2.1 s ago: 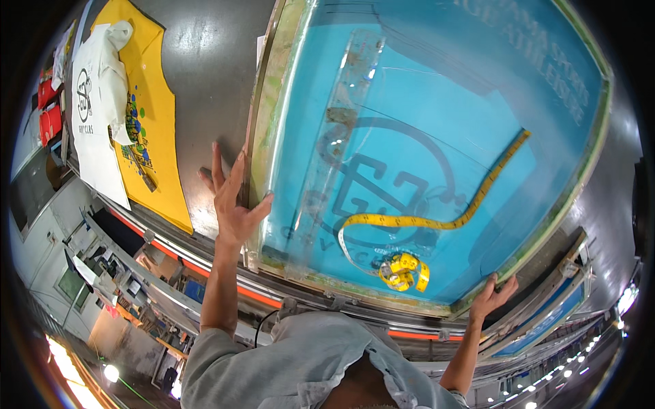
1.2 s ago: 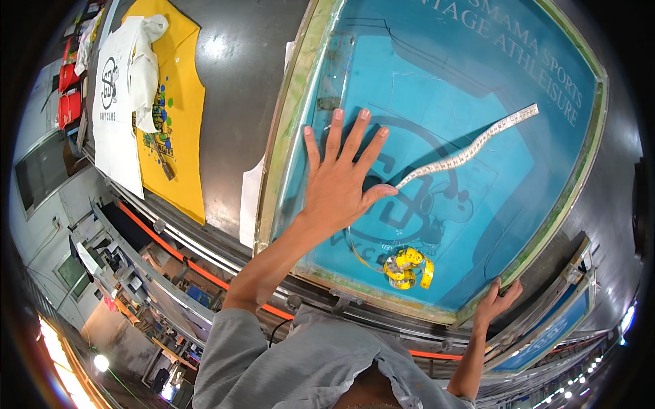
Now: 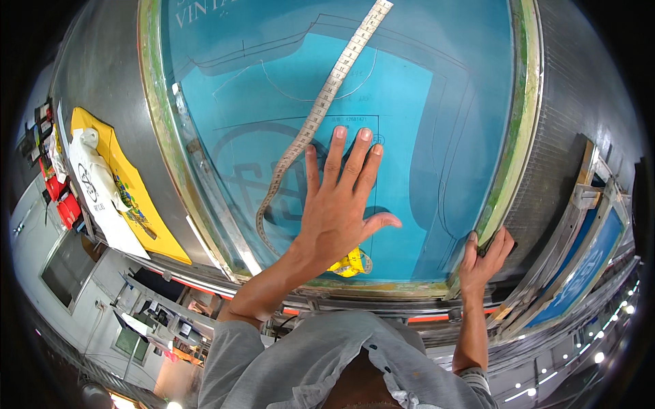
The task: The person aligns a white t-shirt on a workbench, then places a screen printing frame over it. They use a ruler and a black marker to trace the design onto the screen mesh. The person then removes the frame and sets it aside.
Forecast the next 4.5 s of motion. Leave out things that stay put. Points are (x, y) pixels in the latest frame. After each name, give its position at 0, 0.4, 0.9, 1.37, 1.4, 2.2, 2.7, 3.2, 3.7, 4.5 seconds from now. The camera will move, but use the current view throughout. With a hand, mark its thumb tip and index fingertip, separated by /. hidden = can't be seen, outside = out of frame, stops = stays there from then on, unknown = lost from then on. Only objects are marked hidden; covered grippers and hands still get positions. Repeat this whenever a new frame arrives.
clear plastic ruler: (205, 174) (205, 174) (205, 174) (205, 174) (205, 174) (205, 174) (205, 174) (205, 174) (217, 180) (242, 170)
yellow measuring tape: (346, 262) (346, 262) (346, 262) (346, 262) (346, 262) (346, 262) (346, 262) (339, 251) (346, 241) (338, 249)
black and grey marker: hidden hidden hidden hidden hidden (490, 224) (488, 231) (332, 100) (469, 150) (405, 222)
left hand: (395, 224)/(376, 150) (393, 231)/(375, 160) (322, 199)/(281, 142) (304, 178)/(277, 137) (301, 175)/(276, 135) (289, 175)/(260, 112) (307, 191)/(273, 123) (308, 199)/(274, 129) (278, 178)/(235, 132) (286, 185)/(244, 134)
right hand: (475, 236)/(500, 221) (478, 233)/(501, 219) (488, 232)/(508, 218) (481, 230)/(502, 217) (481, 228)/(502, 215) (477, 212)/(503, 204) (484, 221)/(499, 210) (318, 107)/(349, 114) (456, 148)/(471, 141) (388, 194)/(391, 176)

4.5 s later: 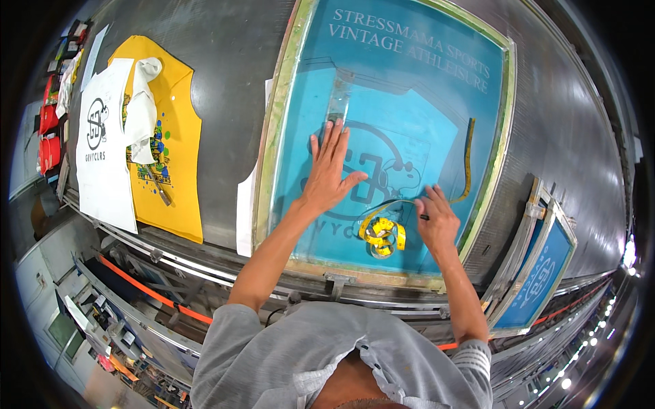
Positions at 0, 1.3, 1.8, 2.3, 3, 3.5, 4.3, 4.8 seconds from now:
clear plastic ruler: (331, 153) (341, 152) stops
black and grey marker: (427, 216) (429, 140) (442, 141) (444, 146) stops
left hand: (363, 173)/(345, 129) (336, 170)/(353, 108) (338, 178)/(350, 110) (337, 177)/(349, 113) unknown
right hand: (417, 197)/(422, 185) (433, 135)/(421, 127) (443, 137)/(443, 134) (445, 145)/(445, 139) stops

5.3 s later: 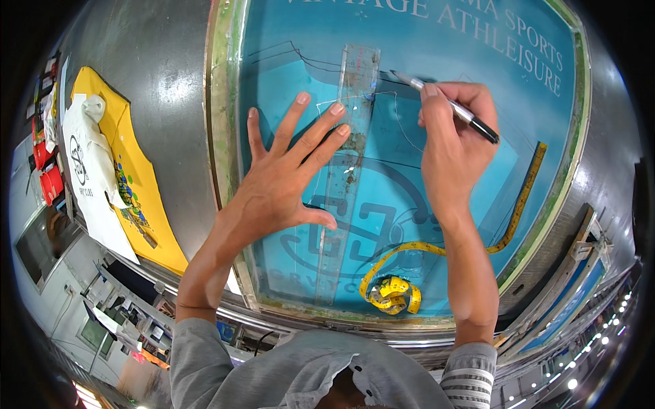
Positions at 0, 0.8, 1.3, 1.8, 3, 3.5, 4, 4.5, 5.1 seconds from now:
clear plastic ruler: (346, 172) (346, 172) (346, 172) (346, 172) (296, 238) (296, 243) (284, 234) stops
black and grey marker: (447, 105) (424, 115) (423, 144) (465, 252) (535, 294) (452, 47) (354, 15) (352, 32) (350, 31)
left hand: (334, 232)/(341, 132) (334, 231)/(344, 133) (333, 231)/(341, 131) (337, 192)/(312, 140) (327, 263)/(295, 252) (362, 219)/(335, 153) (363, 222)/(358, 153) stops
right hand: (430, 93)/(434, 94) (407, 101)/(415, 108) (414, 133)/(419, 132) (448, 249)/(461, 231) (532, 287)/(530, 281) (430, 47)/(430, 44) (331, 20)/(348, 26) (331, 35)/(350, 43) (331, 34)/(350, 43)

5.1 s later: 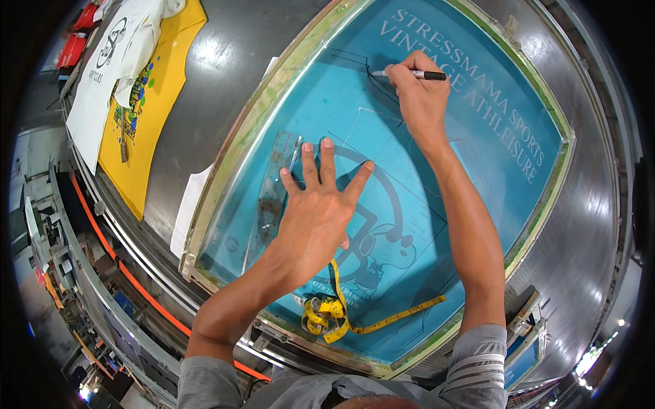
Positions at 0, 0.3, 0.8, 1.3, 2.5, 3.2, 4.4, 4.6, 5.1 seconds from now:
black and grey marker: (408, 75) (408, 75) (408, 75) (409, 75) (407, 75) (411, 74) (422, 81) (423, 84) (530, 114)
right hand: (396, 70)/(403, 82) (395, 70)/(402, 81) (392, 71)/(402, 82) (394, 74)/(407, 85) (397, 72)/(406, 78) (401, 72)/(412, 76) (411, 83)/(426, 86) (413, 85)/(428, 89) (524, 103)/(518, 104)

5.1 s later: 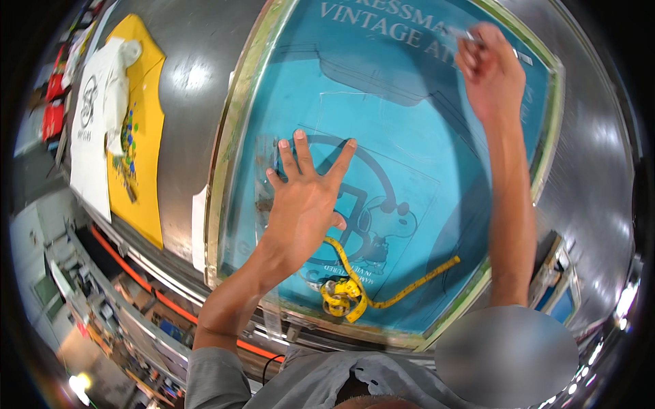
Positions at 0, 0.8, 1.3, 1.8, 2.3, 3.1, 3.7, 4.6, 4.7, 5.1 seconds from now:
black and grey marker: (496, 49) (453, 135) (452, 135) (449, 138) (444, 142) (425, 150) (420, 149) (405, 144) (404, 143) (398, 141)
right hand: (485, 39)/(480, 43) (447, 123)/(446, 132) (446, 122)/(444, 131) (445, 127)/(442, 132) (438, 129)/(437, 135) (424, 135)/(423, 143) (417, 133)/(416, 142) (399, 129)/(401, 135) (397, 128)/(400, 134) (389, 126)/(394, 132)

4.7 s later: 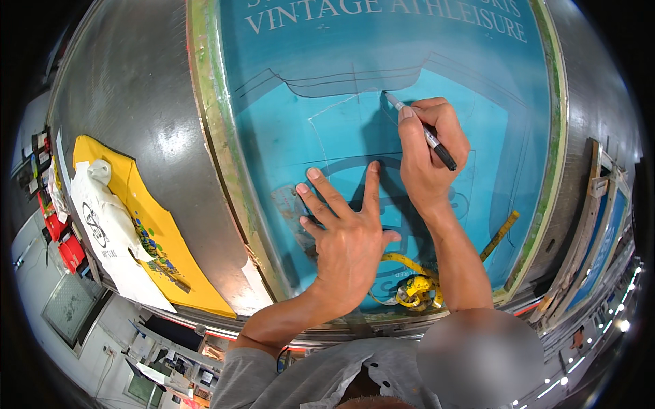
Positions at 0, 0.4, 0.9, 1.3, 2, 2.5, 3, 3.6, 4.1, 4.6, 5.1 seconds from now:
clear plastic ruler: (305, 243) (305, 243) (305, 243) (305, 243) (305, 243) (325, 235) (437, 231) (388, 69) (356, 67) stops
black and grey marker: (421, 129) (413, 130) (403, 131) (393, 146) (487, 72) (511, 202) (612, 215) (520, 44) (461, 79) (469, 84) (470, 83)
left hand: (389, 234)/(372, 166) (390, 234)/(372, 167) (390, 234)/(371, 167) (390, 233)/(370, 166) (389, 221)/(365, 163) (347, 251)/(314, 247) (477, 210)/(497, 181) (421, 127)/(366, 82) (391, 142)/(301, 105) stops
right hand: (406, 115)/(412, 121) (396, 117)/(406, 122) (387, 120)/(395, 119) (373, 137)/(378, 128) (478, 67)/(475, 59) (499, 193)/(486, 182) (596, 197)/(604, 186) (506, 49)/(498, 33) (441, 82)/(435, 62) (452, 81)/(444, 69) (455, 83)/(443, 67)

